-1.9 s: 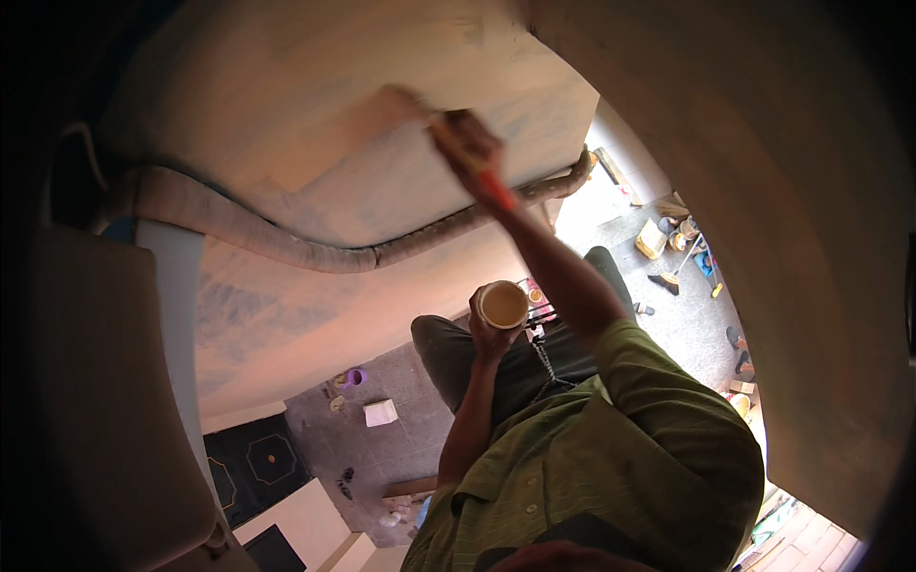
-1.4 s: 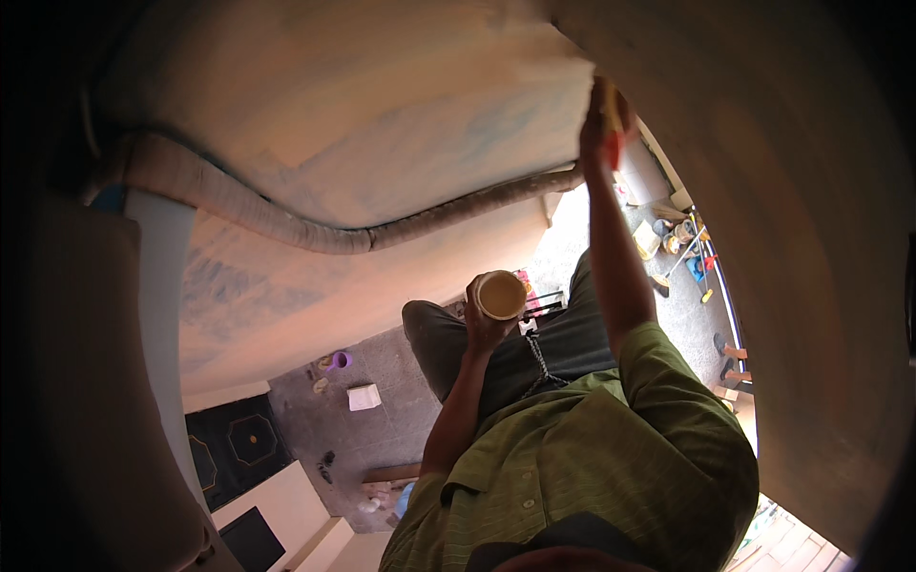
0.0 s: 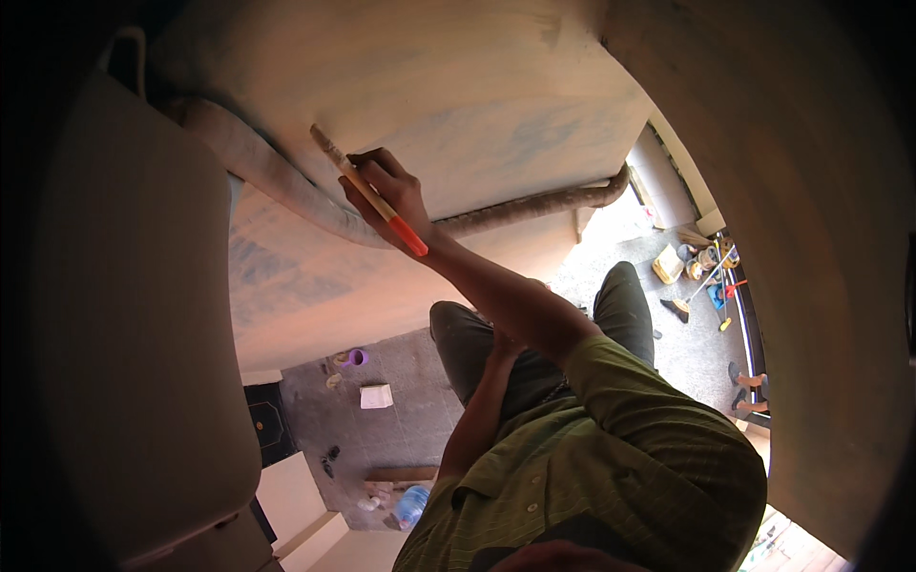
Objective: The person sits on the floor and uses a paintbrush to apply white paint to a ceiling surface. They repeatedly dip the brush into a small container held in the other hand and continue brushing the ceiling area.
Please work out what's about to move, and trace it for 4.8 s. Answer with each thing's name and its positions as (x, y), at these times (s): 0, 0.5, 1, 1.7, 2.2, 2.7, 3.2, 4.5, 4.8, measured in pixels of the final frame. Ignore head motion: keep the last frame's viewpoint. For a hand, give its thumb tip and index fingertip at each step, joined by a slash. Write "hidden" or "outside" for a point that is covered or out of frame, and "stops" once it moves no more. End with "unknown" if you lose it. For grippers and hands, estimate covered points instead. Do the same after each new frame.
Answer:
paintbrush with red-tipped handle: (368, 192) (457, 163) (608, 154) (428, 177) (640, 156) (399, 209) (647, 159) (656, 157) (651, 147)
right hand: (346, 183)/(358, 177) (438, 153)/(441, 141) (587, 137)/(593, 138) (410, 170)/(412, 161) (629, 139)/(633, 146) (392, 200)/(392, 186) (635, 139)/(640, 142) (655, 140)/(655, 135) (650, 129)/(653, 124)

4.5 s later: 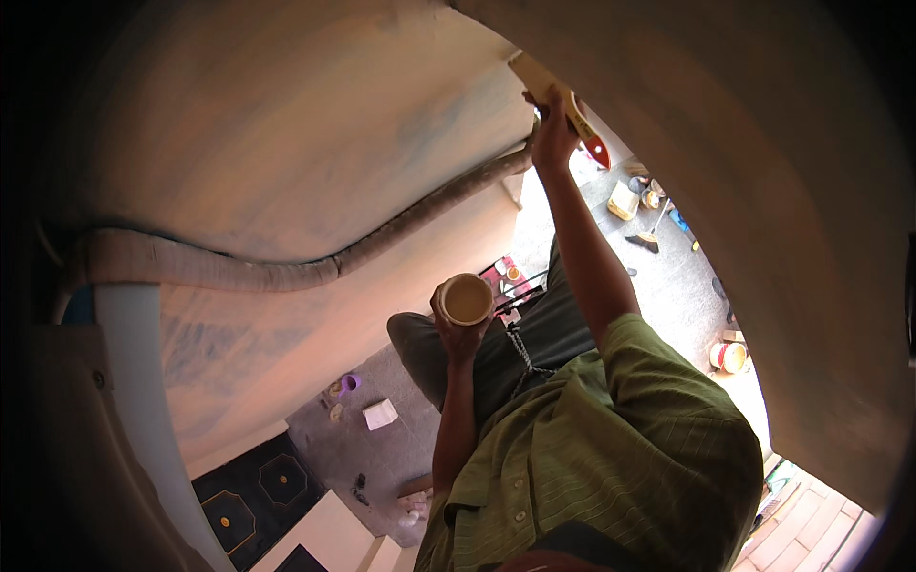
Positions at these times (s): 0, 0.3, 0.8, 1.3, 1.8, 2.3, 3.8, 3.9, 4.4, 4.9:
paintbrush with red-tipped handle: (561, 106) (554, 97) (544, 136) (545, 133) (555, 98) (535, 143) (492, 145) (425, 187) (519, 137) (327, 258)
small round paint container: (465, 299) (463, 303) (466, 300) (468, 299) (466, 303) (469, 299) (474, 301) (468, 301) (470, 301) (424, 392)
left hand: (493, 306)/(447, 282) (491, 307)/(446, 286) (494, 307)/(450, 283) (497, 305)/(452, 282) (495, 307)/(449, 286) (497, 305)/(454, 282) (502, 309)/(458, 282) (497, 308)/(452, 285) (498, 310)/(453, 286) (457, 385)/(397, 379)
right hand: (553, 88)/(553, 83) (546, 78)/(550, 72) (533, 120)/(539, 117) (534, 118)/(540, 114) (538, 76)/(541, 74) (525, 127)/(533, 126) (468, 138)/(475, 125) (404, 181)/(408, 162) (489, 127)/(496, 119) (318, 249)/(316, 227)

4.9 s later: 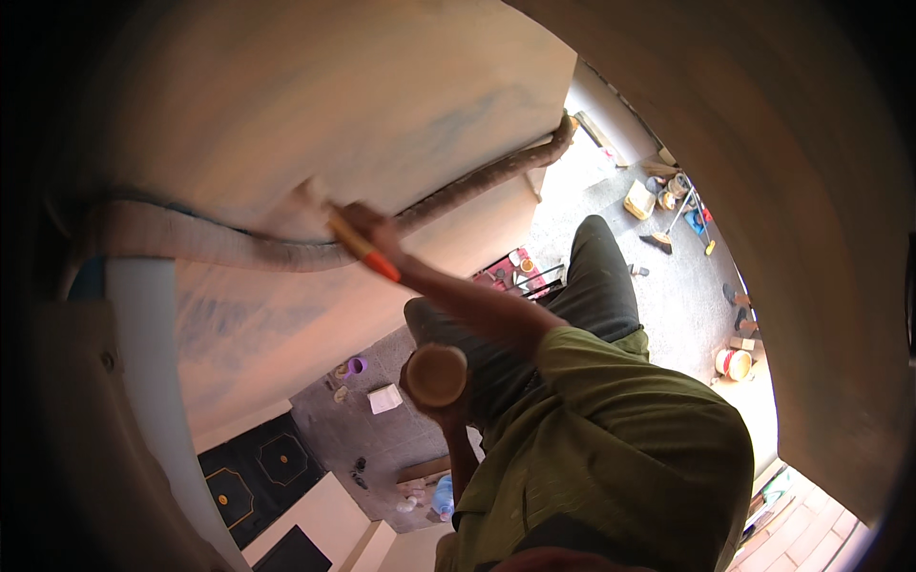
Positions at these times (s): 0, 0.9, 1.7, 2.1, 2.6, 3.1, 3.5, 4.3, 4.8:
paintbrush with red-tipped handle: (348, 235) (352, 229) (409, 174) (327, 241) (272, 242) (547, 87) (276, 221) (264, 214) (450, 78)
small round paint container: (437, 375) hidden (415, 420) (417, 446) (418, 434) (424, 419) (422, 417) stops
right hand: (340, 225)/(339, 203) (343, 217)/(345, 197) (386, 168)/(391, 158) (304, 235)/(300, 207) (251, 242)/(243, 219) (518, 79)/(526, 71) (256, 213)/(245, 185) (237, 207)/(224, 177) (420, 64)/(427, 39)

